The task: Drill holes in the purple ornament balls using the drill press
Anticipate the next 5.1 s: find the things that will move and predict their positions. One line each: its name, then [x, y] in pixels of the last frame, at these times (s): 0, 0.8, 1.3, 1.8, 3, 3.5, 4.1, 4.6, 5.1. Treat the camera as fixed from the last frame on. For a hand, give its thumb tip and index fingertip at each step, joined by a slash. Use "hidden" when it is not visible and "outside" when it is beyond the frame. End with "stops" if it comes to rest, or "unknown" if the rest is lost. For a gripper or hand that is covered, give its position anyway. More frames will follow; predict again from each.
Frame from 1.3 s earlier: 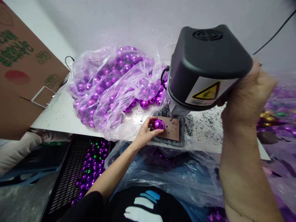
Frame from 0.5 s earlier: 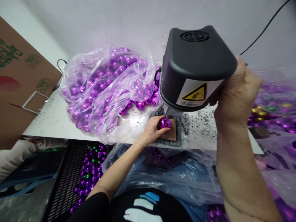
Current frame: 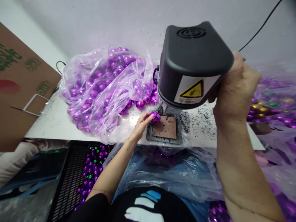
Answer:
purple ornament ball: [155, 117] [166, 123] [166, 123] [166, 123] [166, 123] [160, 138] hidden hidden hidden
purple ornament ball: hidden hidden hidden hidden hidden hidden [140, 105] [149, 121] [163, 123]
drill press lever with red knob: hidden hidden [214, 111] [214, 126] [206, 123] hidden hidden hidden hidden
left hand: [154, 114]/[155, 115] [170, 127]/[166, 118] [169, 128]/[167, 118] [170, 128]/[167, 117] [171, 128]/[167, 118] [166, 145]/[162, 129] [144, 108]/[143, 101] [149, 118]/[152, 116] [167, 128]/[164, 118]
right hand: [235, 51]/[209, 77] [231, 51]/[215, 76] [215, 102]/[207, 109] [203, 116]/[200, 117] [210, 114]/[199, 114] [226, 53]/[216, 84] [228, 54]/[220, 85] [223, 49]/[220, 80] [230, 48]/[217, 80]

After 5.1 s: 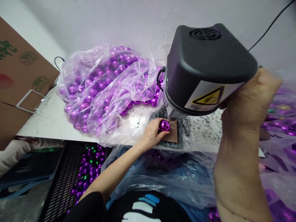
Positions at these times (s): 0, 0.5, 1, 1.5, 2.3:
drill press lever with red knob: hidden hidden [217, 127] [211, 130] [219, 129]
right hand: [248, 53]/[227, 86] [249, 68]/[227, 92] [219, 123]/[210, 117] [212, 129]/[205, 120] [223, 126]/[209, 120]

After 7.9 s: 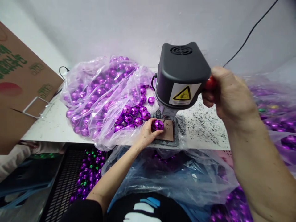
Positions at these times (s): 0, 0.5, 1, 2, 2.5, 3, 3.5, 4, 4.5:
purple ornament ball: [158, 125] [163, 126] [164, 125] [164, 125] [164, 126] [163, 126] [152, 163] hidden hidden
purple ornament ball: [146, 115] [146, 115] [146, 115] [146, 115] [146, 115] [146, 115] [146, 115] [146, 119] [152, 126]
drill press lever with red knob: [210, 83] [211, 84] [208, 99] [204, 127] [197, 130] hidden hidden hidden hidden
left hand: [161, 130]/[158, 120] [166, 130]/[163, 120] [167, 129]/[164, 121] [167, 130]/[164, 121] [167, 130]/[164, 121] [168, 131]/[164, 121] [156, 135]/[155, 124] [141, 116]/[147, 115] [152, 125]/[153, 121]
right hand: [210, 68]/[203, 82] [215, 62]/[209, 85] [205, 81]/[211, 98] [191, 119]/[190, 125] [190, 120]/[185, 128] [217, 78]/[210, 99] [208, 71]/[206, 93] [208, 70]/[206, 91] [207, 69]/[206, 90]

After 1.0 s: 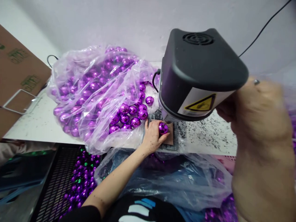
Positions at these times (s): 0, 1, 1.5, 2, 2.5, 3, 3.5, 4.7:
purple ornament ball: [163, 128] [164, 128] [164, 128] [163, 130] [150, 171] hidden hidden hidden
purple ornament ball: [143, 115] [143, 115] [143, 115] [143, 115] [143, 115] [144, 122] [150, 129] [163, 129]
drill press lever with red knob: [225, 107] [215, 139] [205, 142] hidden hidden hidden hidden [220, 134]
left hand: [167, 132]/[164, 124] [167, 133]/[164, 123] [167, 133]/[164, 123] [167, 134]/[163, 124] [155, 140]/[154, 128] [139, 119]/[146, 116] [151, 129]/[152, 124] [167, 133]/[163, 124]
right hand: [224, 83]/[230, 106] [199, 128]/[197, 134] [197, 129]/[189, 136] [245, 81]/[227, 106] [235, 70]/[222, 99] [233, 69]/[223, 96] [232, 67]/[223, 95] [208, 128]/[203, 123]

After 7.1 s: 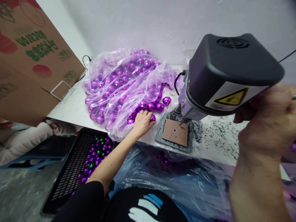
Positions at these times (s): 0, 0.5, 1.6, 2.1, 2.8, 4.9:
purple ornament ball: [152, 118] [162, 123] [175, 129] [178, 128] [178, 128] hidden
left hand: [155, 120]/[154, 115] [160, 118]/[165, 116] [179, 134]/[178, 122] [182, 133]/[179, 124] [182, 133]/[179, 123] [152, 123]/[149, 118]
right hand: [278, 83]/[242, 97] [279, 79]/[245, 97] [279, 64]/[243, 87] [286, 72]/[249, 95] [233, 129]/[222, 124] [275, 93]/[242, 103]

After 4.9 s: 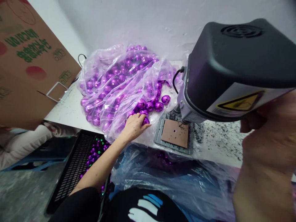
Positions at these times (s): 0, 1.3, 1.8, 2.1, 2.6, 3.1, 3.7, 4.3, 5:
purple ornament ball: [145, 120] [164, 125] [151, 131] [164, 132] [166, 127] [171, 126] [178, 129] stops
drill press lever with red knob: hidden hidden hidden hidden hidden hidden hidden [237, 137] [232, 142]
left hand: [151, 124]/[147, 119] [167, 130]/[167, 118] [150, 118]/[162, 126] [168, 139]/[166, 125] [167, 127]/[166, 122] [175, 128]/[173, 120] [182, 133]/[180, 125] stops

